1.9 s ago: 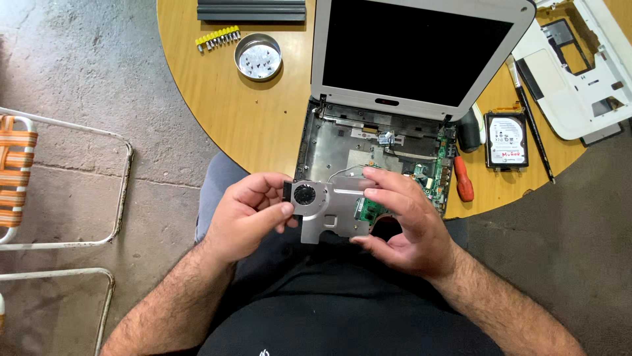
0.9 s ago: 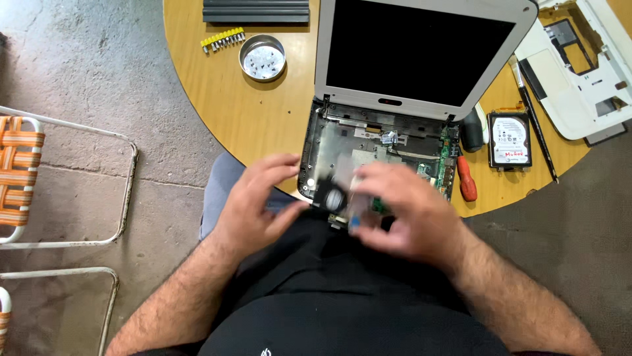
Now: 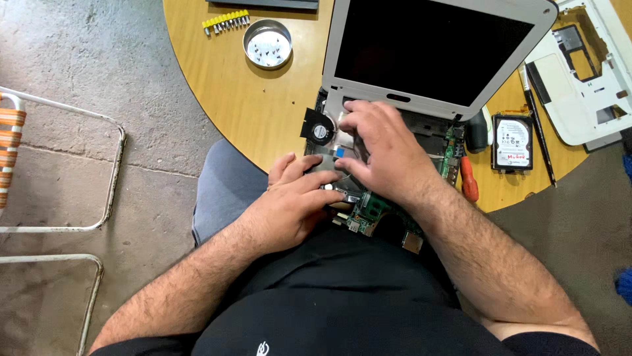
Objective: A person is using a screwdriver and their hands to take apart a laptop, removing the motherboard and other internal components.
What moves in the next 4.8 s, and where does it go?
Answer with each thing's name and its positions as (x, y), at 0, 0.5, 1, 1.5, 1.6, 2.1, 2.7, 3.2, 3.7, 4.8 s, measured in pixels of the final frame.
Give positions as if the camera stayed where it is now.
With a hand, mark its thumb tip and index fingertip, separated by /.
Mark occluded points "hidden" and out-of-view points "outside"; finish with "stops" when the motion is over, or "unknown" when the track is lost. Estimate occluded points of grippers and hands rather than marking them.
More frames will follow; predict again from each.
cooling fan with metal heatsink plate: (334, 131) (331, 148) (335, 149) (335, 151) (335, 152) (333, 152) (332, 150) (334, 150) (343, 150) (344, 154)
left hand: (331, 214)/(340, 196) (324, 212)/(331, 201) (310, 169)/(308, 147) (309, 167)/(306, 151) (309, 166)/(307, 150) (310, 167)/(310, 153) (308, 165)/(316, 153) (309, 163)/(319, 150) (312, 169)/(322, 152) (328, 202)/(322, 159)
right hand: (341, 166)/(342, 127) (344, 180)/(342, 145) (348, 181)/(348, 146) (349, 182)/(349, 149) (348, 182)/(348, 149) (346, 179)/(343, 142) (345, 177)/(340, 143) (347, 177)/(344, 139) (383, 184)/(383, 153) (422, 236)/(427, 220)

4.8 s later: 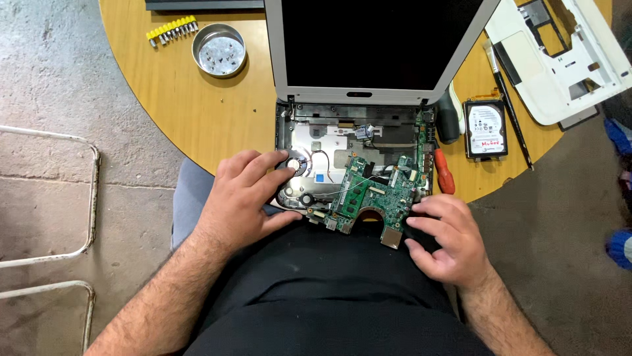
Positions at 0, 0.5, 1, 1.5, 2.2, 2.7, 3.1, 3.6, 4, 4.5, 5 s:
red-handled screwdriver: (442, 167) (442, 167) (442, 167) (442, 167) (442, 166) (471, 161) (511, 158) (513, 165) (512, 166) stops
left hand: (304, 214)/(293, 170) (306, 217)/(295, 173) (303, 215)/(292, 172) (302, 213)/(293, 176) (301, 213)/(292, 179) (296, 215)/(284, 180) (281, 203)/(273, 174) (215, 115)/(212, 103) (203, 80)/(206, 73) (229, 96)/(212, 62) (194, 53)/(206, 58)
right hand: (404, 237)/(407, 221) (408, 242)/(413, 227) outside/(482, 354) outside (442, 191)/(446, 168) (472, 181)/(483, 172) (508, 177)/(533, 176) (505, 186)/(526, 186) stops

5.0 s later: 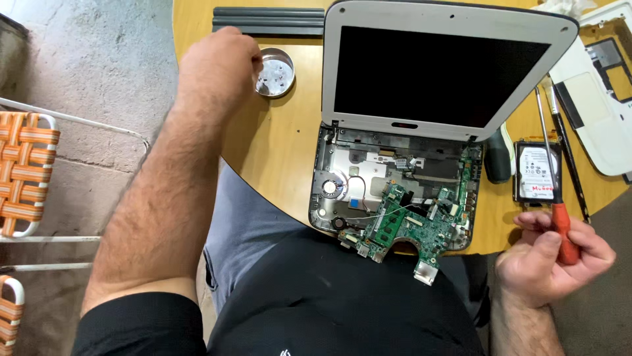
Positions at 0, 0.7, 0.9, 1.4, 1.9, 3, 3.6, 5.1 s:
red-handled screwdriver: (559, 208) (556, 207) (556, 206) (560, 208) (525, 302) (454, 333) (440, 342) (313, 159)
tiny dark screw: hidden hidden hidden hidden (328, 231) (343, 261) (343, 269) (273, 165)
left hand: (246, 68)/(256, 72) (261, 116)/(264, 115) (269, 116)/(272, 119) (270, 118)/(259, 123) (315, 223)/(320, 227) (329, 254)/(334, 256) (332, 268)/(335, 263) (311, 182)/(308, 164)
right hand: (553, 229)/(575, 235) (552, 233)/(572, 235) (551, 231)/(573, 235) (555, 231)/(576, 236) outside/(586, 306) outside/(539, 332) outside/(525, 337) (366, 171)/(394, 140)

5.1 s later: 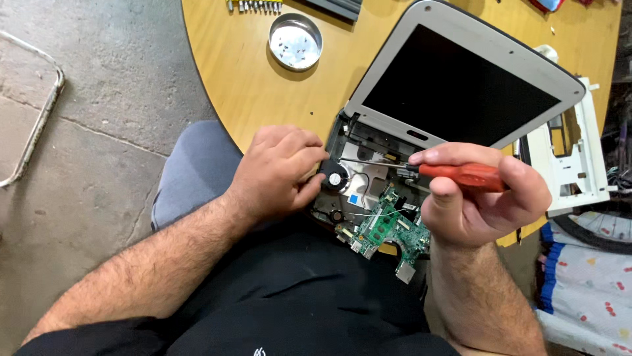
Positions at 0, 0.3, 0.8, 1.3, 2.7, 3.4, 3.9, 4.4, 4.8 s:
red-handled screwdriver: (425, 170) (411, 164) (403, 164) (394, 159) (383, 151) (345, 162) (353, 162) (365, 161) (392, 161)
tiny dark screw: (339, 159) (331, 156) (323, 155) (320, 156) hidden hidden hidden hidden hidden
right hand: (442, 189)/(508, 171) (432, 181)/(493, 159) (424, 180)/(478, 159) (407, 174)/(465, 144) (392, 157)/(434, 132) (343, 179)/(359, 155) (345, 181)/(367, 161) (379, 165)/(397, 146) (380, 172)/(415, 150)

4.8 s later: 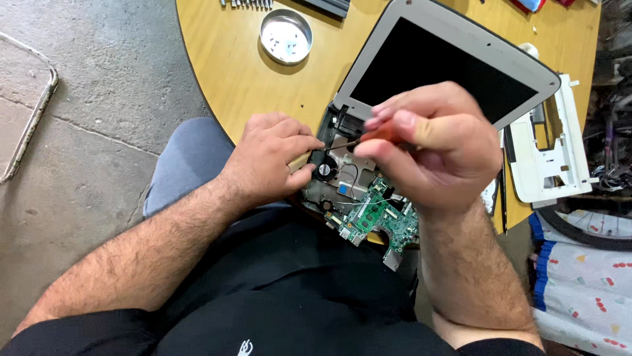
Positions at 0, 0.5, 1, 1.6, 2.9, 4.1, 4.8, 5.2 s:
red-handled screwdriver: (371, 138) (378, 135) (369, 139) (374, 128) (357, 148) (509, 199) (625, 332) (437, 269)
left hand: (312, 167)/(320, 148) (332, 161)/(330, 128) (357, 144)/(355, 149) (361, 150)/(368, 132) (355, 154)/(355, 151) (262, 271)/(271, 232) (229, 258)/(222, 231) (336, 210)/(341, 198)
right hand: (361, 150)/(392, 126) (365, 144)/(391, 118) (388, 144)/(383, 131) (360, 140)/(387, 128) (371, 154)/(368, 139) (543, 214)/(559, 192) outside/(595, 312) (406, 279)/(419, 253)

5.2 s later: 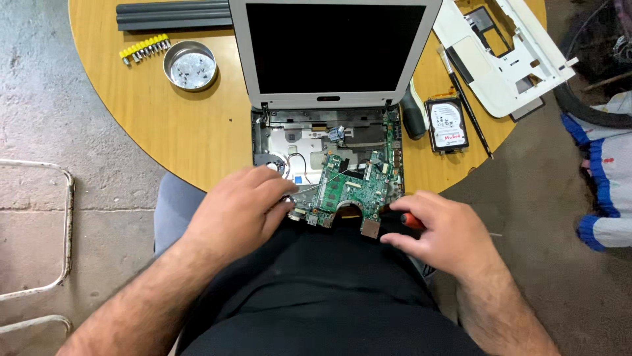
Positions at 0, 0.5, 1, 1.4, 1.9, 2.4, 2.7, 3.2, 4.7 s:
red-handled screwdriver: (412, 221) (419, 226) (566, 168) (464, 150) (416, 148) (403, 148) stops
left hand: (288, 202)/(290, 189) (312, 176)/(306, 172) (306, 175)/(303, 171) (306, 174)/(303, 170) (301, 174)/(298, 174) (300, 172)/(296, 174) (298, 170)/(297, 171) (307, 188)/(298, 177) (307, 169)/(307, 166)
right hand: (388, 241)/(393, 211) (394, 234)/(400, 212) (537, 224)/(561, 204) (450, 179)/(457, 170) (409, 173)/(409, 160) (365, 232)/(367, 185) (370, 234)/(375, 204) (372, 227)/(372, 208) (377, 207)/(372, 198)

